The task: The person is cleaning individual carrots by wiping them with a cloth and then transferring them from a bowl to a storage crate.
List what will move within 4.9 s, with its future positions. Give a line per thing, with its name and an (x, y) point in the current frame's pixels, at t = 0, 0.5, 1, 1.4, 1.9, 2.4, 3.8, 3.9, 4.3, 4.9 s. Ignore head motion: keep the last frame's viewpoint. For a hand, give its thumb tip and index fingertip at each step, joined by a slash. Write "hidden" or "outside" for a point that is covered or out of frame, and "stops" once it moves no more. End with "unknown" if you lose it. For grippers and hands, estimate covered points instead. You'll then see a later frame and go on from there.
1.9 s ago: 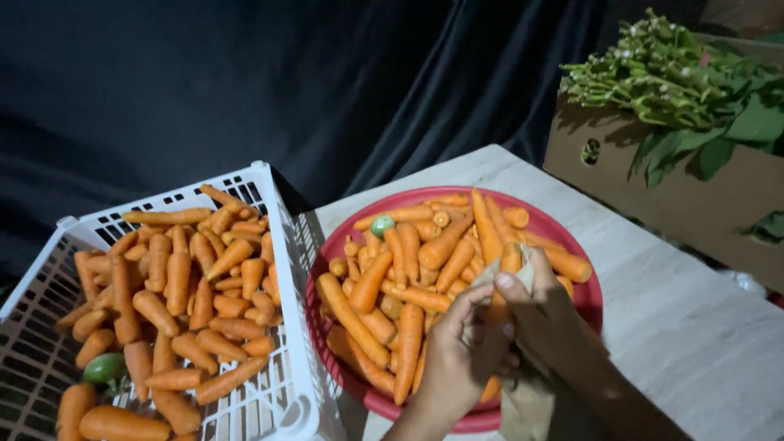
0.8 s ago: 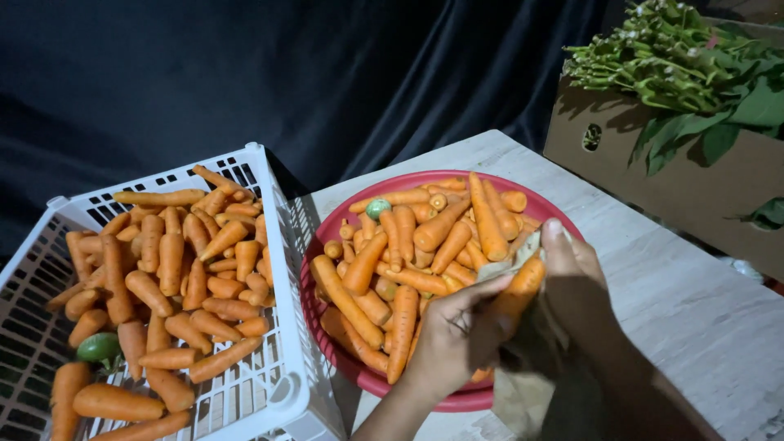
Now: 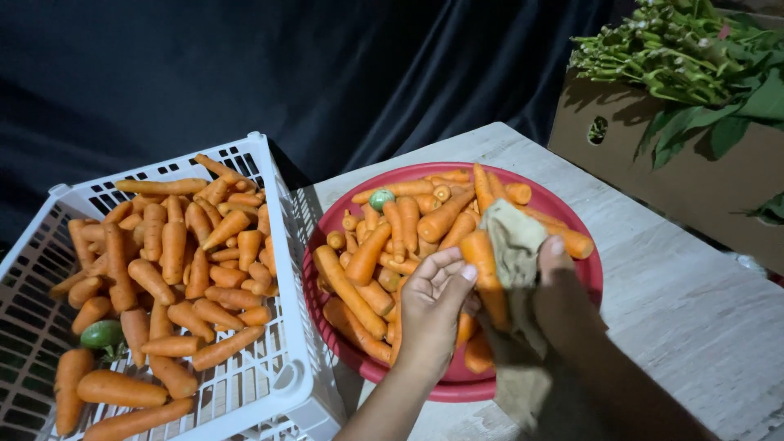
beige cloth: (522, 312) (529, 371) (530, 325) (525, 374) (529, 361) (532, 350) (529, 373) (528, 368) (539, 351) (545, 345)
short thick carrot: (486, 276) (501, 276) (499, 273) (499, 264) (514, 268) (516, 278) (494, 249) (491, 250) (523, 272) (524, 272)
left hand: (471, 268)/(463, 251) (505, 296)/(497, 259) (495, 281)/(486, 249) (509, 298)/(488, 240) (520, 303)/(508, 258) (517, 305)/(513, 268) (492, 289)/(501, 257) (492, 292)/(502, 264) (517, 299)/(529, 275) (516, 292)/(532, 270)
right hand: (530, 235)/(506, 249) (507, 249)/(503, 249) (551, 217)/(506, 238) (494, 256)/(495, 214) (536, 229)/(532, 254) (531, 227)/(528, 224) (502, 250)/(499, 205) (498, 255)/(497, 214) (550, 211)/(529, 241) (543, 216)/(521, 238)

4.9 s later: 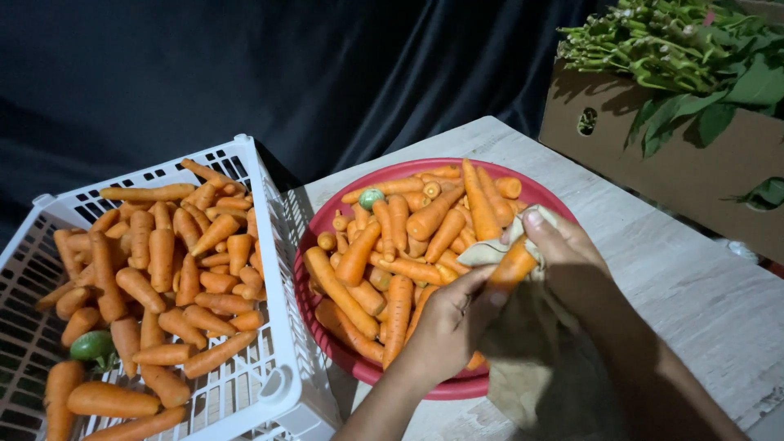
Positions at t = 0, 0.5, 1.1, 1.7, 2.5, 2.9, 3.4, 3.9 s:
beige cloth: (533, 343) (534, 339) (516, 318) (515, 376) (512, 376) (527, 315) (524, 337) (513, 336)
short thick carrot: (510, 271) (520, 277) (487, 250) (463, 243) (483, 258) (500, 269) (505, 270) (491, 261)
left hand: (501, 291)/(517, 268) (497, 295)/(518, 282) (469, 268)/(490, 261) (468, 268)/(471, 273) (481, 279)/(477, 280) (494, 284)/(487, 300) (498, 291)/(501, 289) (487, 281)/(497, 275)
right hand: (527, 213)/(506, 236) (528, 217)/(504, 234) (524, 217)/(481, 214) (467, 273)/(481, 331) (499, 247)/(494, 274) (567, 196)/(533, 227) (531, 210)/(505, 242) (527, 226)/(481, 220)

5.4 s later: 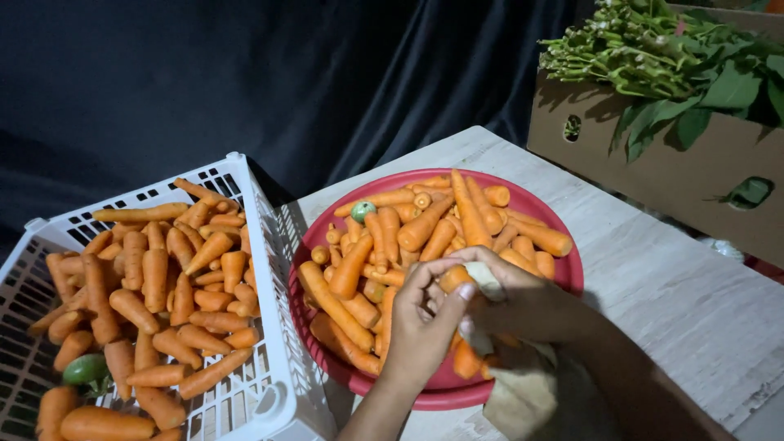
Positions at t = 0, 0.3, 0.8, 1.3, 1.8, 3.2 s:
beige cloth: (521, 380) (519, 374) (526, 330) (514, 380) (518, 386) (504, 362)
short thick carrot: (463, 288) (461, 289) (442, 276) (437, 276) (443, 274) (354, 203)
left hand: (463, 285)/(461, 264) (453, 280)/(454, 263) (426, 267)/(414, 262) (445, 276)/(435, 257) (444, 276)/(433, 246) (355, 209)/(325, 163)
right hand: (462, 309)/(447, 275) (460, 314)/(443, 274) (518, 229)/(485, 221) (470, 287)/(465, 281) (470, 280)/(466, 281) (455, 297)/(463, 286)

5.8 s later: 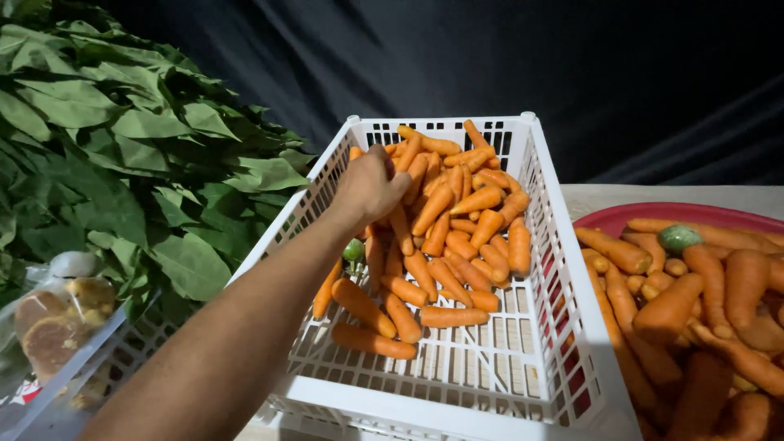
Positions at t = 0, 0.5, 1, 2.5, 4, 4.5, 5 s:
long slender carrot: (398, 218) (401, 224) (650, 180) outside outside outside outside
left hand: (408, 178)/(392, 178) (426, 185)/(413, 183) (615, 204)/(607, 191) outside outside outside outside

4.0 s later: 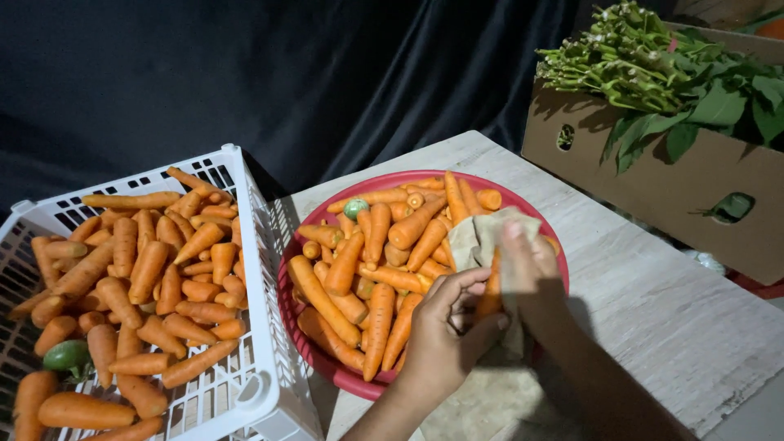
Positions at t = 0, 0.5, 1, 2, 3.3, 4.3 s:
beige cloth: (496, 374) (498, 357) (499, 357) (499, 348) (496, 354) (461, 367)
long slender carrot: (492, 284) (486, 268) (494, 270) (480, 290) (485, 258) (426, 248)
left hand: (504, 321)/(491, 275) (475, 301)/(483, 263) (501, 318)/(489, 269) (493, 314)/(485, 264) (475, 291)/(476, 264) (446, 255)/(428, 250)
right hand: (508, 225)/(491, 241) (523, 217)/(499, 258) (520, 221)/(502, 253) (504, 231)/(483, 257) (506, 228)/(478, 242) (453, 287)/(446, 280)

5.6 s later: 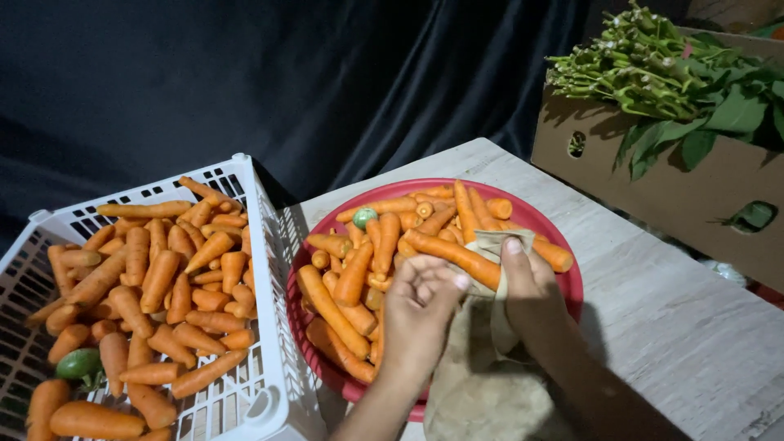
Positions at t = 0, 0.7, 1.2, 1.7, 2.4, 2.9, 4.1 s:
beige cloth: (480, 361) (483, 360) (490, 369) (487, 367) (495, 350) (495, 369) (498, 368)
long slender carrot: (456, 257) (446, 274) (443, 285) (452, 281) (452, 285) (475, 324) (469, 304)
left hand: (465, 275)/(451, 272) (470, 290)/(464, 263) (475, 298)/(466, 272) (452, 286)/(454, 274) (444, 282)/(452, 246) (468, 301)/(490, 292) (480, 304)/(485, 285)
right hand: (504, 242)/(464, 249) (507, 235)/(472, 253) (509, 235)/(475, 256) (501, 241)/(475, 265) (538, 232)/(511, 235) (480, 268)/(492, 249) (494, 252)/(485, 260)

